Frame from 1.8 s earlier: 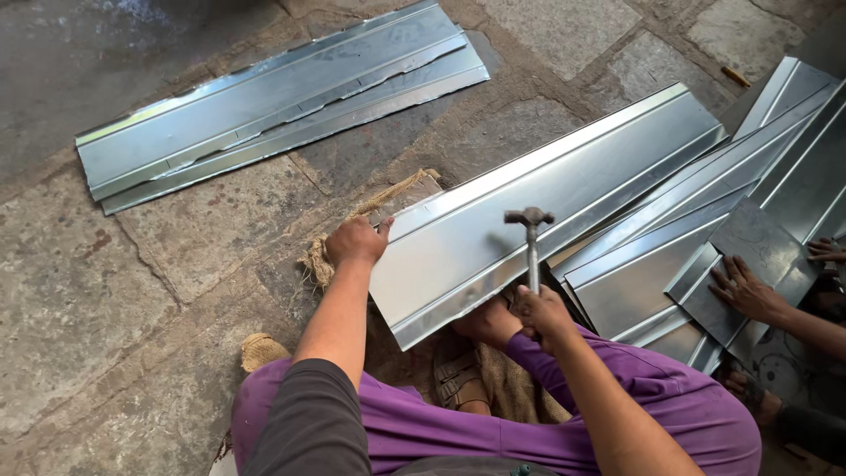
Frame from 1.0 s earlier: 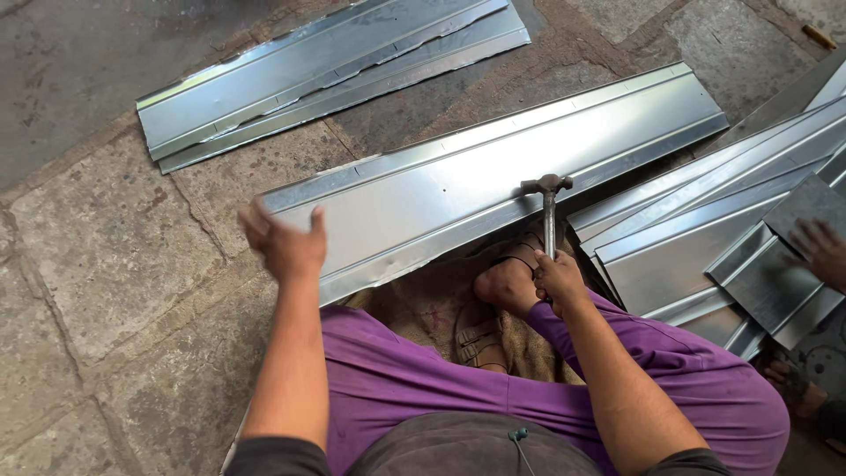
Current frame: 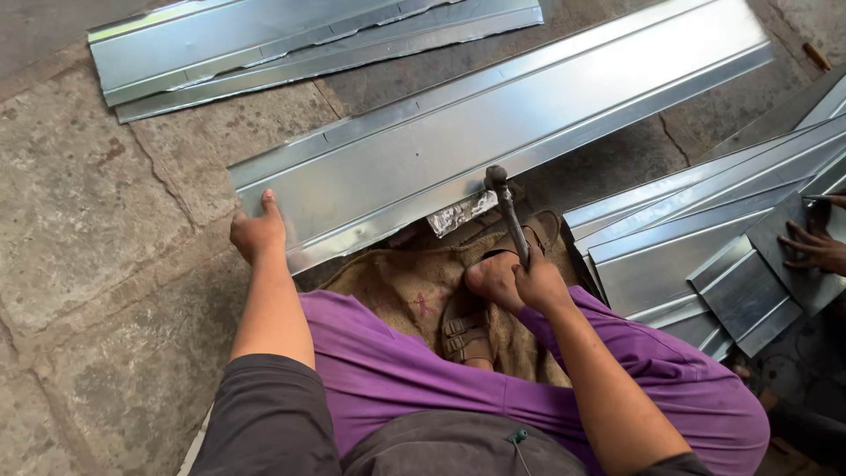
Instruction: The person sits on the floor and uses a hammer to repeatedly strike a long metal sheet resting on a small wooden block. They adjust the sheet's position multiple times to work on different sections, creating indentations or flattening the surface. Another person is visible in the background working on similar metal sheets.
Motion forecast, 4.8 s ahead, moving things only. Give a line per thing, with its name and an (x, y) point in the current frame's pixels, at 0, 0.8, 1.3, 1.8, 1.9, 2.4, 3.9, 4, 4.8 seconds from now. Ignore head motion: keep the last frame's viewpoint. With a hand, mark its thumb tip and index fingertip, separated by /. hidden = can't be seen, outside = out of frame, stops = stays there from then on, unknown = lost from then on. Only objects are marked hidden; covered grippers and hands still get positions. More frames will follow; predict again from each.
long galvanized metal sheet: (502, 126) (501, 130) (498, 131) (498, 128) (501, 127) (502, 131) (487, 138) stops
metal hammer: (506, 206) (508, 197) (823, 379) (778, 191) (807, 305) (763, 160) (553, 226) (488, 215) (509, 223)
left hand: (268, 187)/(248, 211) (374, 248)/(365, 197) (360, 222)/(370, 188) (361, 222)/(368, 187) (361, 221)/(368, 186) (359, 219)/(365, 184) (358, 224)/(361, 189) unknown
right hand: (515, 259)/(525, 247) (507, 245)/(519, 235) (675, 314)/(675, 268) (641, 243)/(621, 228) (634, 267)/(612, 242) (626, 239)/(604, 229) (563, 242)/(569, 249) (526, 247)/(536, 255) (504, 262)/(501, 262)

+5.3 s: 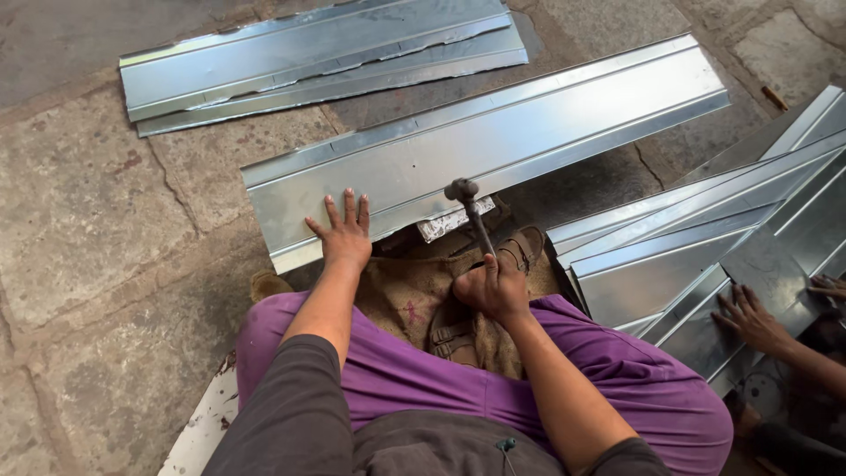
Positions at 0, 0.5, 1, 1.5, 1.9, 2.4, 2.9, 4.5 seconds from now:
long galvanized metal sheet: (486, 148) (485, 156) (475, 155) (439, 168) (414, 164) (434, 165) (408, 168) (408, 169)
metal hammer: (472, 213) (485, 218) (471, 226) (480, 222) (487, 224) (478, 226) (476, 223) (442, 230)
left hand: (359, 228)/(363, 194) (358, 227)/(365, 193) (352, 235)/(374, 205) (331, 229)/(366, 205) (232, 217)/(289, 188) (255, 258)/(276, 215) (346, 220)/(384, 195) (350, 228)/(375, 196)
right hand: (488, 257)/(491, 266) (492, 261)/(494, 267) (485, 263)/(493, 275) (493, 260)/(499, 279) (496, 260)/(500, 278) (492, 261)/(499, 275) (490, 258)/(500, 278) (456, 262)/(457, 262)

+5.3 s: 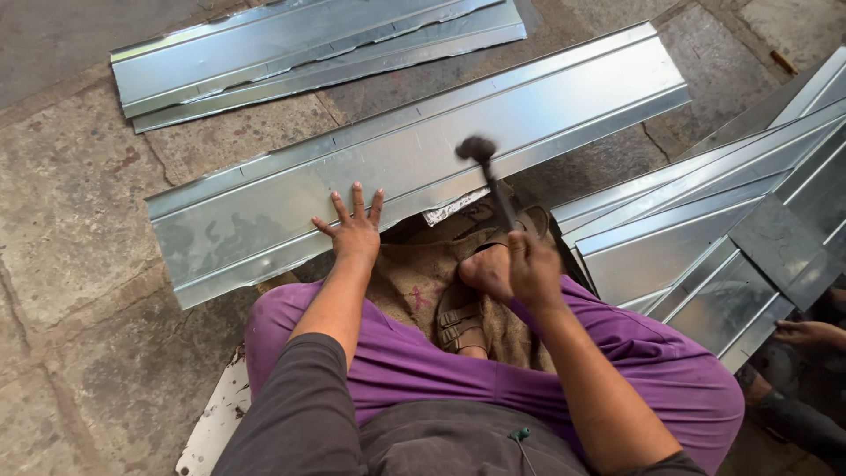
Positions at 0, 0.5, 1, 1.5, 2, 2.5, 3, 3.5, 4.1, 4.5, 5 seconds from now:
long galvanized metal sheet: (423, 161) (422, 155) (437, 156) (436, 157) (438, 154) (420, 163) (418, 164) (424, 158) (429, 164) (394, 169) (356, 179)
metal hammer: (492, 181) (477, 218) (596, 250) (639, 274) (478, 216) (785, 236) (489, 187) (477, 213) (468, 219) (496, 206) (458, 197)
left hand: (362, 225)/(378, 190) (360, 223)/(376, 187) (363, 225)/(376, 188) (362, 226)/(373, 188) (361, 225)/(372, 186) (352, 228)/(363, 189) (351, 228)/(358, 188) (351, 229)/(356, 188) (391, 226)/(404, 189) (360, 215)/(376, 182) (302, 230)/(312, 190)
right hand: (514, 240)/(510, 251) (486, 250)/(495, 260) (541, 254)/(533, 245) (570, 268)/(541, 243) (490, 255)/(490, 259) (677, 245)/(651, 218) (511, 245)/(509, 258) (490, 260)/(492, 266) (483, 256)/(487, 258) (501, 248)/(507, 251) (470, 241)/(482, 241)

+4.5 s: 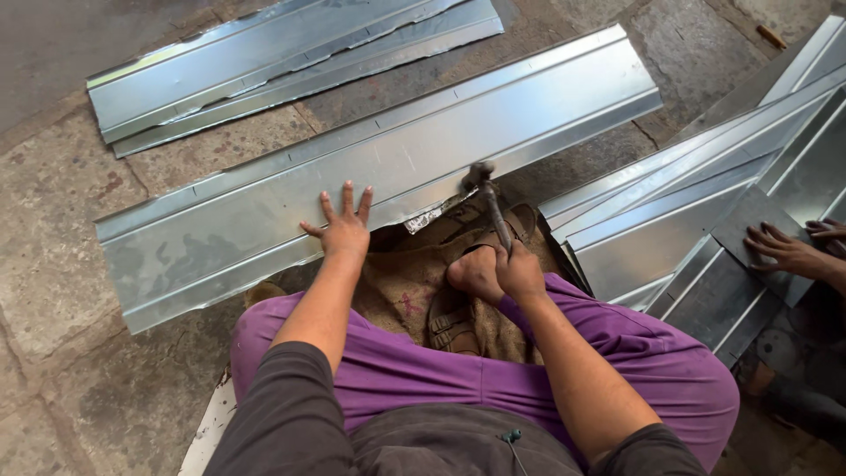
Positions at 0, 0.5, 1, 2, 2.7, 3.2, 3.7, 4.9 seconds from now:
long galvanized metal sheet: (386, 173) (349, 187) (347, 183) (341, 195) (345, 190) (340, 193) (340, 195) (360, 184)
metal hammer: (490, 202) (452, 196) (465, 194) (554, 133) (653, 120) (485, 176) (534, 197) (462, 214)
left hand: (356, 222)/(369, 188) (299, 240)/(306, 201) (353, 224)/(389, 196) (360, 228)/(392, 197) stops
right hand: (499, 245)/(505, 248) (467, 240)/(480, 239) (477, 240)/(484, 241) (527, 221)/(527, 202) (567, 210)/(572, 200) (507, 231)/(513, 231) (524, 228)/(524, 212) (482, 245)/(486, 254)

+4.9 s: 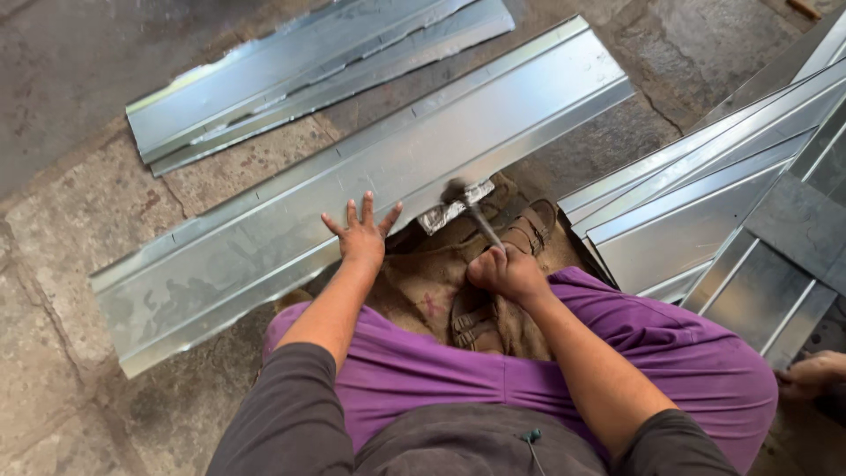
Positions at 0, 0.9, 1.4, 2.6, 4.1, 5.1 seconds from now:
long galvanized metal sheet: (370, 189) (364, 198) (367, 196) (302, 202) (306, 209) (301, 209)
metal hammer: (473, 214) (486, 208) (488, 204) (489, 194) (515, 208) (530, 178)
left hand: (367, 235)/(398, 202) (365, 237)/(397, 207) (381, 231)/(395, 248) (244, 242)/(275, 255) (251, 247)/(277, 254) (315, 220)/(337, 223)
right hand: (494, 244)/(499, 253) (499, 245)/(512, 254) (500, 242)/(512, 251) (501, 237)/(509, 234) (520, 251)/(529, 243) (529, 222)/(547, 219)

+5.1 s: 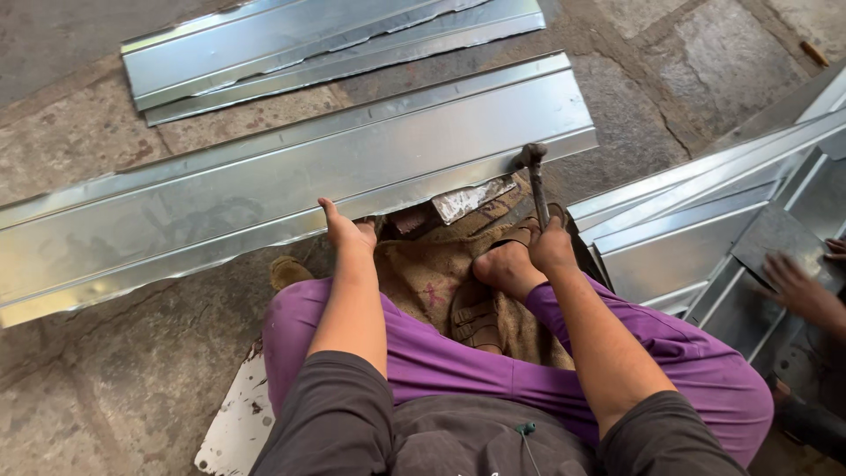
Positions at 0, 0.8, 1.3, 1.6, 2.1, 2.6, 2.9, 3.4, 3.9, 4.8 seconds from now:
metal hammer: (537, 181) (525, 180) (519, 170) (516, 182) (515, 173) (519, 180) (522, 182) (612, 100) (787, 277) (509, 195)
left hand: (312, 196)/(332, 202) (297, 204)/(321, 222) (292, 198)/(315, 216) (288, 195)/(311, 208) (289, 200)/(313, 218) stops
right hand: (531, 225)/(548, 224) (525, 222)/(541, 223) (524, 222)/(540, 221) (525, 228)/(539, 222) (520, 222)/(536, 219) (520, 226)/(536, 227) (521, 223)/(534, 224) (592, 180)/(586, 180) (553, 217)/(549, 224) (520, 241)/(529, 250)

